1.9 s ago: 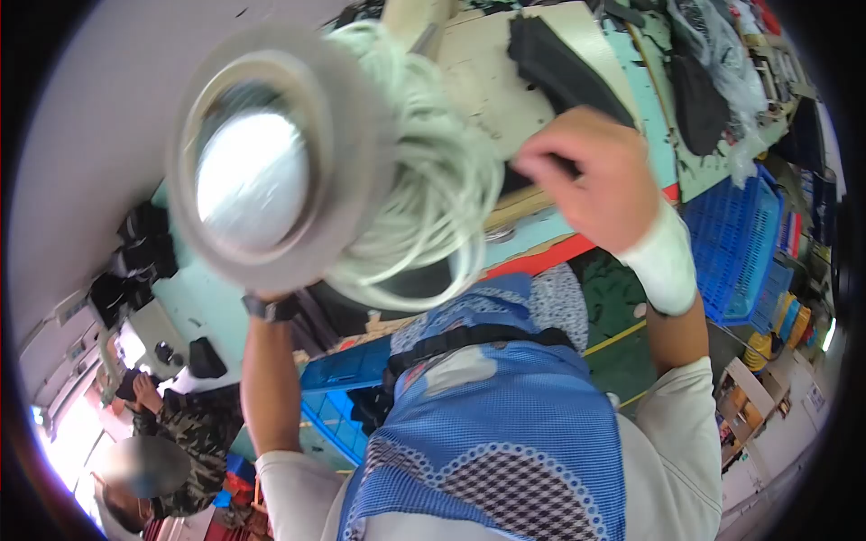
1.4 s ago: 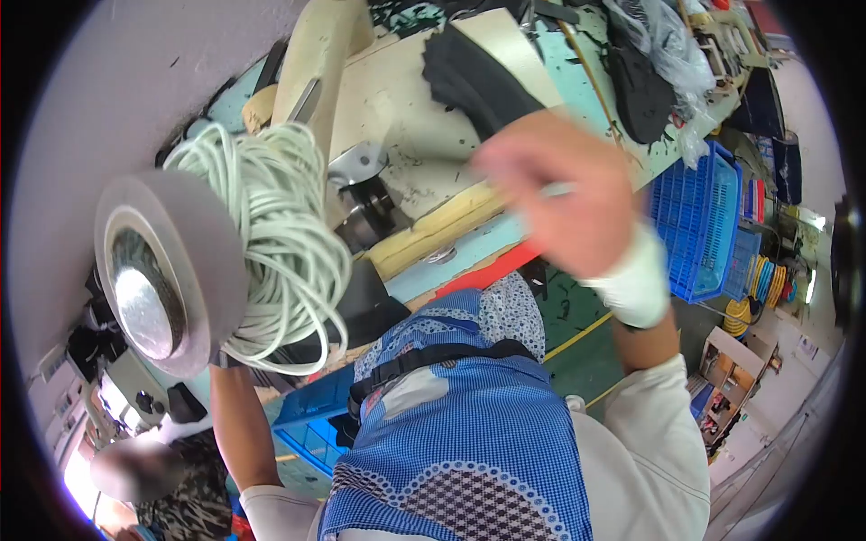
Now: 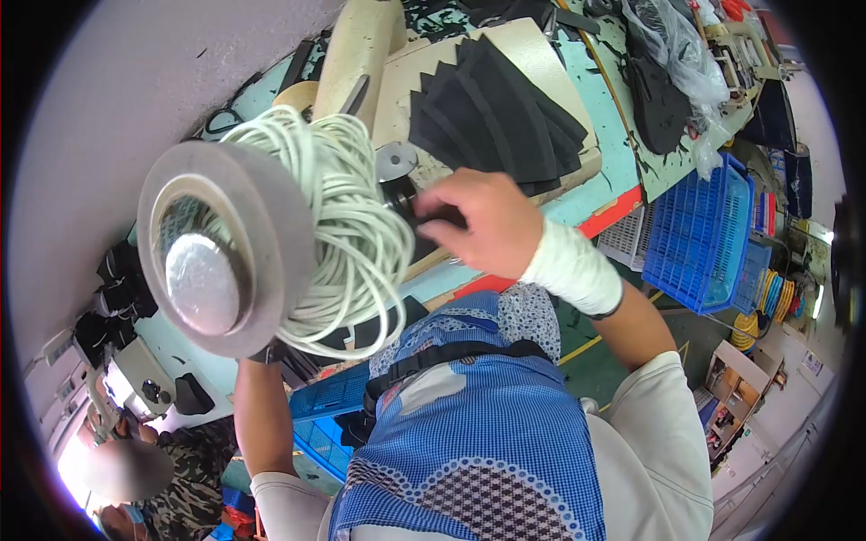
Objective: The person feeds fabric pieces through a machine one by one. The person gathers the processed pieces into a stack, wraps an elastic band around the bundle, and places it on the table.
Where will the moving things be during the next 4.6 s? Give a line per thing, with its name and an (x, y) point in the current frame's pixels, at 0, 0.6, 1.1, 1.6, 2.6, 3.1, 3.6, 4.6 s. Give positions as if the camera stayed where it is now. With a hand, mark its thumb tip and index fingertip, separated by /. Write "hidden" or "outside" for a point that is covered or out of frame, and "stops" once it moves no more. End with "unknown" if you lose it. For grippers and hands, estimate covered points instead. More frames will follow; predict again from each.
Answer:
first stack of black fabric pieces: (497, 119) (466, 96) (450, 101) (450, 101) (478, 121) (631, 278) (576, 96) (559, 113)
left hand: (340, 266)/(330, 293) (386, 344)/(380, 327) (323, 294)/(325, 292) (337, 266)/(325, 279) (458, 333)/(453, 309) (640, 271)/(613, 157) (607, 261)/(593, 229) (499, 310)/(487, 295)
right hand: (429, 227)/(431, 204) (485, 149)/(506, 94) (477, 155)/(482, 119) (454, 218)/(452, 206) (486, 164)/(511, 111) (654, 290)/(600, 250) (576, 120)/(588, 112) (551, 132)/(570, 120)

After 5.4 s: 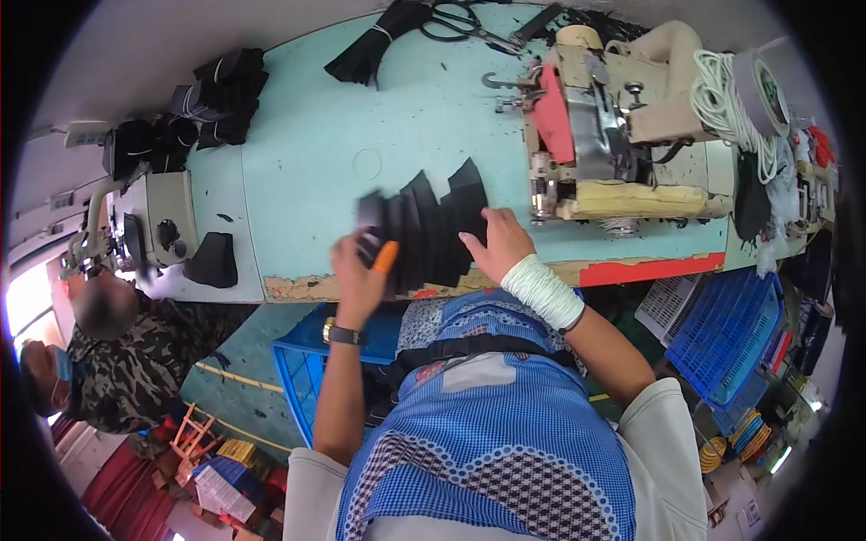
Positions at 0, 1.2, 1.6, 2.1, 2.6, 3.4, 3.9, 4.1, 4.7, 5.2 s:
second stack of black fabric pieces: (422, 233) (410, 237) (411, 226) (420, 220) (444, 334) (627, 229) hidden hidden hidden hidden
left hand: (386, 250)/(364, 230) (407, 257)/(415, 243) (380, 244)/(392, 228) (416, 251)/(383, 191) (431, 353)/(463, 296) (585, 212)/(582, 196) (463, 189)/(467, 181) (493, 176)/(495, 168) (511, 185)/(508, 176) (521, 185)/(519, 176)
right hand: (467, 231)/(489, 208) (430, 254)/(435, 252) (446, 237)/(452, 222) (431, 238)/(431, 218) (463, 298)/(408, 288) (663, 229)/(627, 219) (684, 184)/(679, 177) (657, 168)/(658, 152) (651, 188)/(651, 173) (676, 211)/(674, 193)

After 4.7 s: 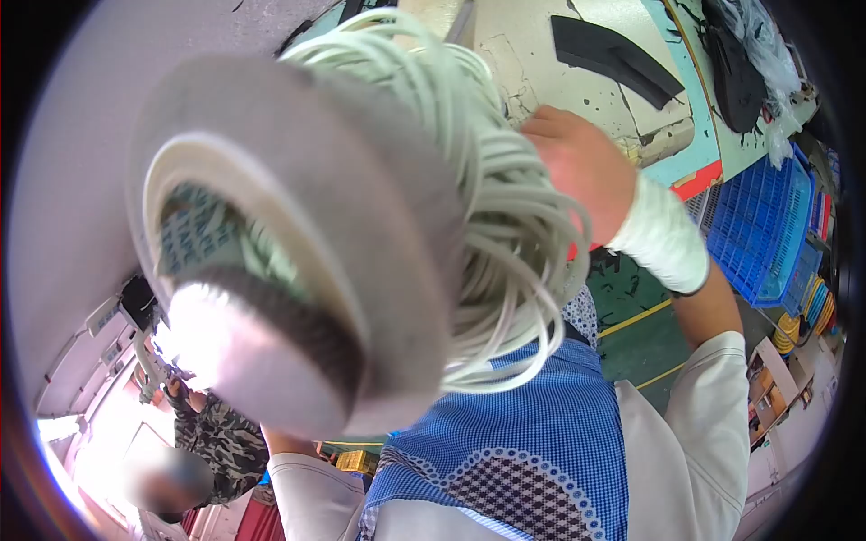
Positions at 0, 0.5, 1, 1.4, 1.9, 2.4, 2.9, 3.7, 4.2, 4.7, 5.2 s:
second stack of black fabric pieces: hidden hidden hidden hidden hidden hidden hidden hidden (503, 367) (415, 298) (443, 315)
left hand: (366, 258)/(366, 245) (369, 261)/(368, 248) (365, 270)/(364, 258) (366, 274)/(365, 264) (371, 278)/(369, 268) (363, 279)/(361, 272) (371, 267)/(369, 262) (372, 268)/(371, 264) (488, 364)/(493, 346) (364, 254)/(368, 230) (367, 249)/(355, 201)
right hand: (518, 194)/(514, 171) (567, 211)/(560, 182) (586, 210)/(580, 194) (610, 196)/(608, 179) (590, 234)/(582, 215) (591, 195)/(586, 172) (649, 101)/(656, 84) (519, 179)/(519, 160) (526, 356)/(510, 316) (479, 132)/(444, 123) (593, 152)/(593, 134)

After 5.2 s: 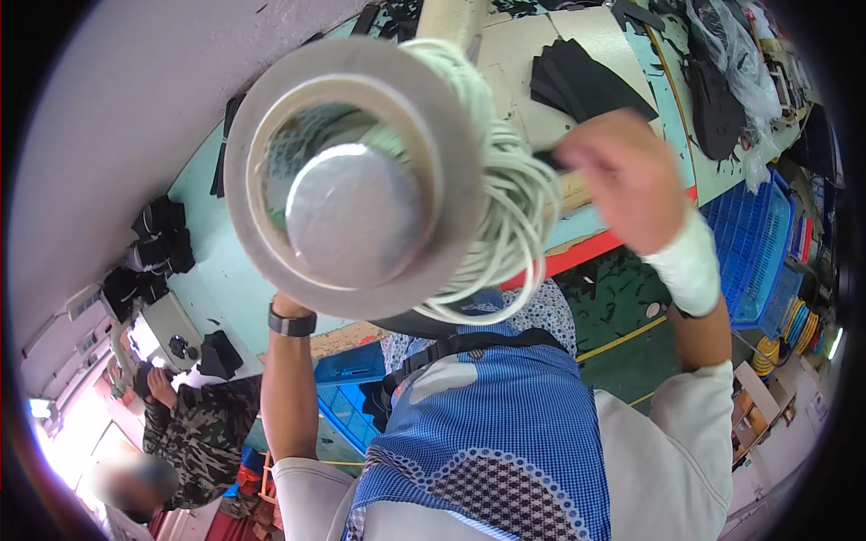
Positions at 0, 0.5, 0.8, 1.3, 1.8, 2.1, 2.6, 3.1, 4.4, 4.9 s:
second stack of black fabric pieces: (426, 319) (383, 315) (431, 332) (477, 284) hidden hidden hidden (473, 284) (565, 105) (565, 105)
left hand: (358, 252)/(350, 207) (353, 256)/(353, 218) (375, 255)/(379, 235) (350, 248)/(349, 229) (371, 245)/(374, 226) (375, 254)/(379, 235) (369, 245)/(370, 228) (342, 251)/(343, 237) (342, 236)/(347, 224) (379, 259)/(379, 253)
right hand: (570, 168)/(571, 153) (561, 212)/(560, 201) (514, 213)/(510, 204) (586, 175)/(586, 153) (543, 188)/(543, 173) (496, 193)/(497, 182) (478, 211)/(479, 180) (478, 206)/(472, 175) (627, 142)/(637, 122) (603, 169)/(618, 163)

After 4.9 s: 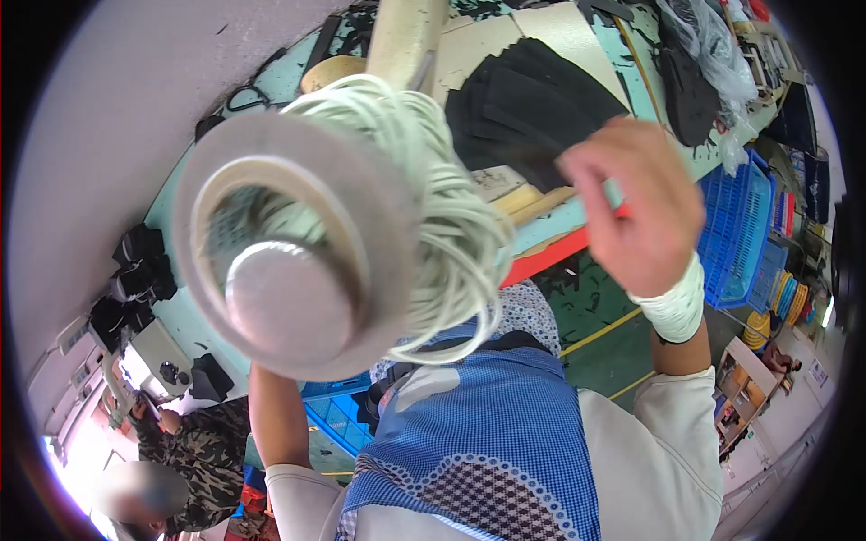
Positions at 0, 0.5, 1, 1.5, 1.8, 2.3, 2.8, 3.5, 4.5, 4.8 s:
second stack of black fabric pieces: (528, 108) (584, 72) (553, 314) (550, 313) (541, 401) (448, 423) (418, 397) (404, 401) (388, 309) (412, 284)
left hand: (355, 275)/(356, 269) (381, 321)/(373, 327) (540, 331)/(583, 313) (562, 384)/(554, 291) (555, 438)/(547, 308) (443, 428)/(461, 394) (406, 396)/(419, 356) (401, 402)/(394, 365) (375, 263)/(374, 257) (337, 235)/(340, 228)
right hand: (572, 174)/(588, 168) (584, 117)/(627, 72) (550, 328)/(573, 243) (552, 376)/(602, 295) (557, 378)/(496, 373) (452, 400)/(411, 388) (441, 377)/(392, 375) (517, 310)/(536, 290) (411, 344)/(394, 329) (431, 301)/(413, 303)

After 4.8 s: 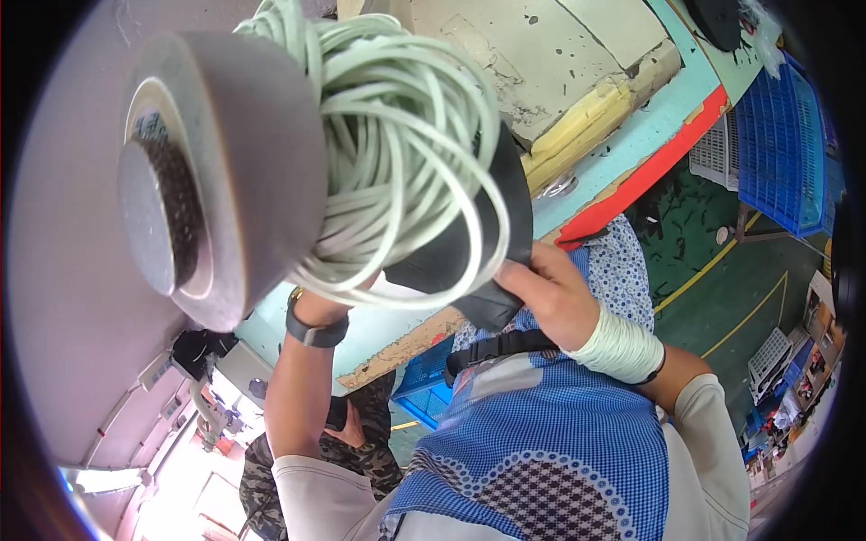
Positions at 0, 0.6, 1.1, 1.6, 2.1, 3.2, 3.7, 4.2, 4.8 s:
second stack of black fabric pieces: (474, 250) (465, 274) (474, 280) (477, 276) (512, 278) (508, 266) (503, 275) (487, 283) (533, 251)
left hand: (387, 216)/(390, 209) (395, 230)/(404, 217) (412, 221)/(423, 210) (413, 222)/(421, 213) (402, 212)/(411, 201) (413, 202)/(417, 199) (407, 209)/(413, 203) (400, 215)/(415, 211) (493, 280)/(485, 272)
right hand: (492, 263)/(475, 270) (475, 310)/(468, 320) (468, 316)/(460, 315) (471, 314)/(464, 318) (488, 302)/(472, 286) (492, 293)/(484, 265) (494, 310)/(483, 277) (483, 327)/(479, 276) (540, 299)/(533, 231)

